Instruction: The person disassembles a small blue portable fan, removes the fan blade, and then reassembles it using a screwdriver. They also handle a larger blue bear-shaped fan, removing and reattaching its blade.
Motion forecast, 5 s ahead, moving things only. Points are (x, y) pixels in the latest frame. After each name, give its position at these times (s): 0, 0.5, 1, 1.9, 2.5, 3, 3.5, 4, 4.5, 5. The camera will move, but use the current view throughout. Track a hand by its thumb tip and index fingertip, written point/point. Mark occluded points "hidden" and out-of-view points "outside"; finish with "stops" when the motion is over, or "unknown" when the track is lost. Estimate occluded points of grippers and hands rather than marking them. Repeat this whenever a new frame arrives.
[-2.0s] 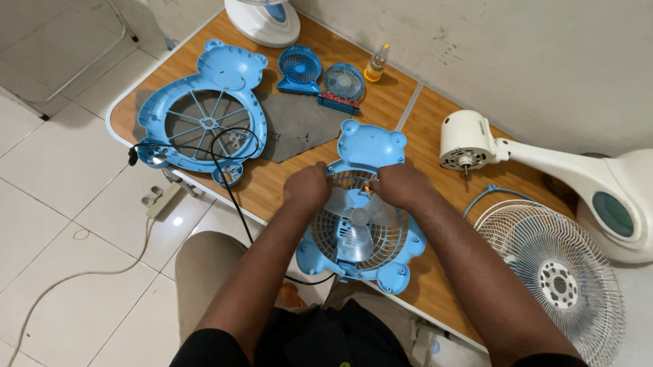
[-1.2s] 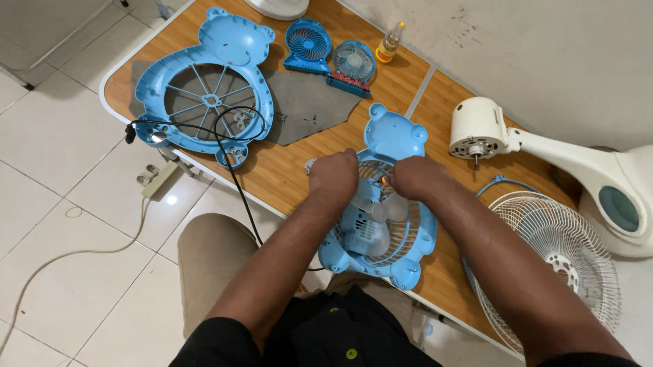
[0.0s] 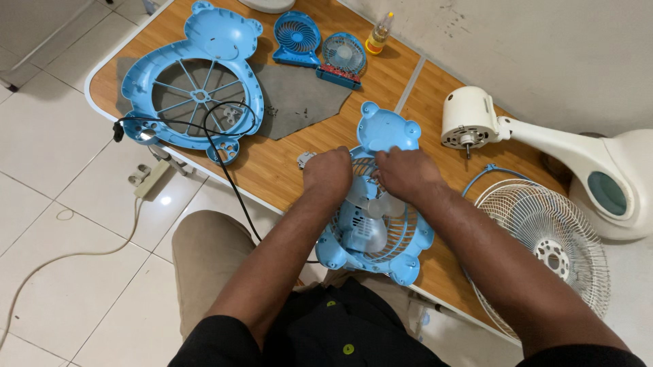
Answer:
orange and black screwdriver: hidden (364, 164) (381, 165) (384, 171) (378, 174) (381, 168) (379, 170) (383, 165) stops
right hand: (380, 176)/(387, 168) (376, 177)/(374, 171) (371, 160)/(381, 151) (387, 167)/(386, 163) (380, 173)/(379, 167) (385, 172)/(381, 160) (381, 164)/(385, 139) (389, 168)/(382, 152) stops

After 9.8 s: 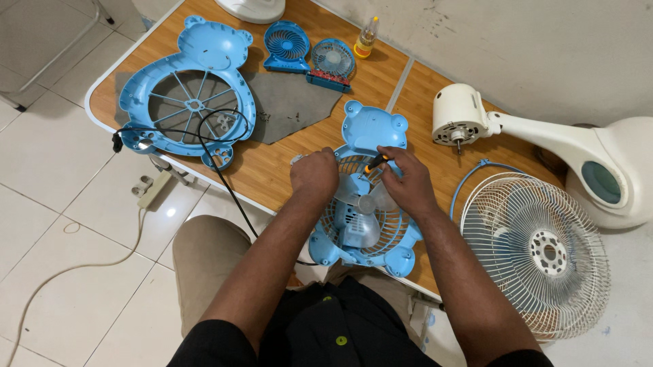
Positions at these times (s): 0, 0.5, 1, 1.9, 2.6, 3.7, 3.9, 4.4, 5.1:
orange and black screwdriver: (373, 163) (374, 163) (380, 163) (415, 176) (415, 180) (422, 184) (424, 188) (406, 219) (387, 229)
left hand: (328, 167)/(324, 161) (330, 165)/(324, 161) (338, 162)/(328, 146) (368, 181)/(367, 179) (366, 176)/(365, 175) (280, 122)/(276, 119) (306, 150)/(296, 145) (364, 246)/(342, 167) (349, 235)/(336, 174)
right hand: (382, 166)/(380, 148) (379, 169)/(379, 152) (386, 165)/(388, 150) (424, 180)/(431, 166) (425, 184)/(432, 171) (434, 186)/(443, 175) (439, 189)/(447, 177) (419, 215)/(426, 209) (390, 230)/(401, 221)

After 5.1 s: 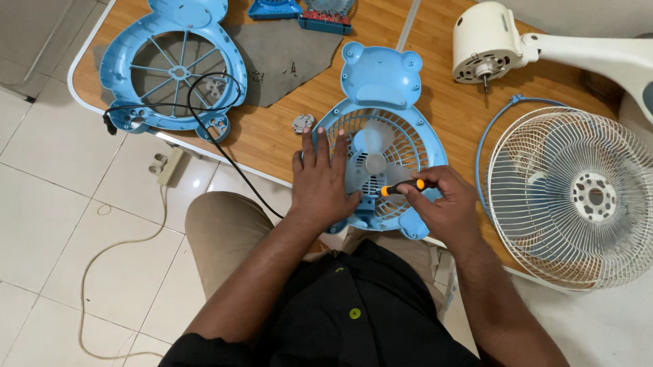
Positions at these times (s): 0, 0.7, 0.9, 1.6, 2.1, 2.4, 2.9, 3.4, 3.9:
blue bear-shaped fan housing with grille and clear blade: (374, 149) (372, 149) (371, 147) (392, 105) (389, 98) (386, 97) (401, 93) (396, 96) (383, 96)
orange and black screwdriver: (398, 188) (418, 178) (414, 177) (478, 151) (480, 159) (477, 155) (494, 132) (497, 144) (485, 155)
left hand: (359, 197)/(338, 131) (343, 182)/(300, 128) (340, 172)/(301, 129) (331, 137)/(303, 110) (324, 130)/(302, 110) (322, 129)/(301, 112) (302, 137)/(307, 116) (297, 135)/(301, 117) (314, 137)/(303, 120)
right hand: (401, 189)/(414, 178) (448, 162)/(441, 160) (445, 162)/(438, 163) (546, 138)/(525, 139) (569, 140)/(533, 148) (562, 137)/(527, 144) (560, 116)/(527, 118) (577, 128)/(541, 132) (559, 131)/(532, 135)

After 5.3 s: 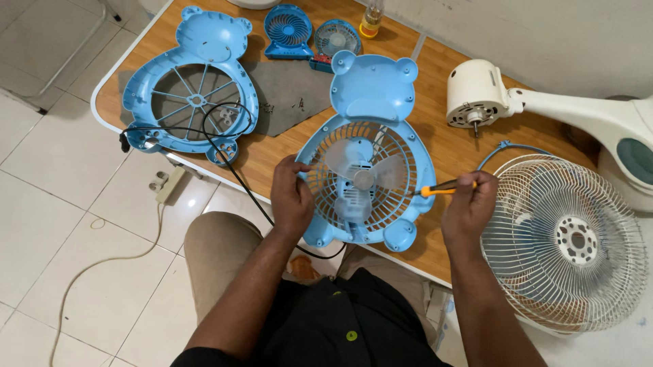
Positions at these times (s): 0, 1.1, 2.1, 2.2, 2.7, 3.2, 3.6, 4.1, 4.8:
orange and black screwdriver: (439, 189) (394, 193) (391, 191) (390, 189) (383, 181) (383, 170) stops
left hand: (297, 181)/(305, 166) (294, 181)/(303, 169) (298, 176)/(307, 166) (298, 176)/(307, 166) (300, 172)/(310, 163) (348, 171)/(340, 146) (373, 209)/(362, 156) (365, 211)/(362, 155) (367, 209)/(360, 154)
right hand: (465, 176)/(464, 177) (389, 204)/(410, 194) (386, 198)/(404, 188) (385, 197)/(402, 187) (372, 187)/(388, 177) (378, 172)/(386, 155) (376, 174)/(378, 156) (383, 171)/(384, 149) (369, 159)/(390, 169)

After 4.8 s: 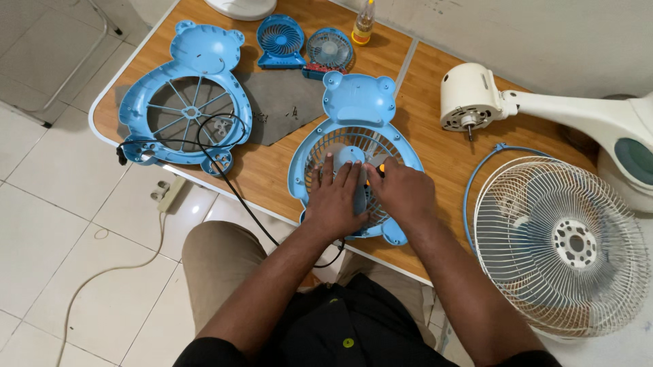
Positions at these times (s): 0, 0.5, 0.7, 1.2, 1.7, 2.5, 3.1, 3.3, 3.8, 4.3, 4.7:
left hand: (365, 217)/(356, 162) (362, 217)/(360, 163) (360, 217)/(360, 163) (360, 215)/(361, 162) (360, 213)/(361, 161) (366, 187)/(368, 166) stops
right hand: (365, 167)/(386, 177) (367, 186)/(374, 176) (366, 183)/(374, 176) (368, 185)/(381, 173) (367, 177)/(380, 171) (380, 179)/(373, 145) (375, 180)/(377, 167) (376, 186)/(372, 167) (374, 182)/(373, 161) stops

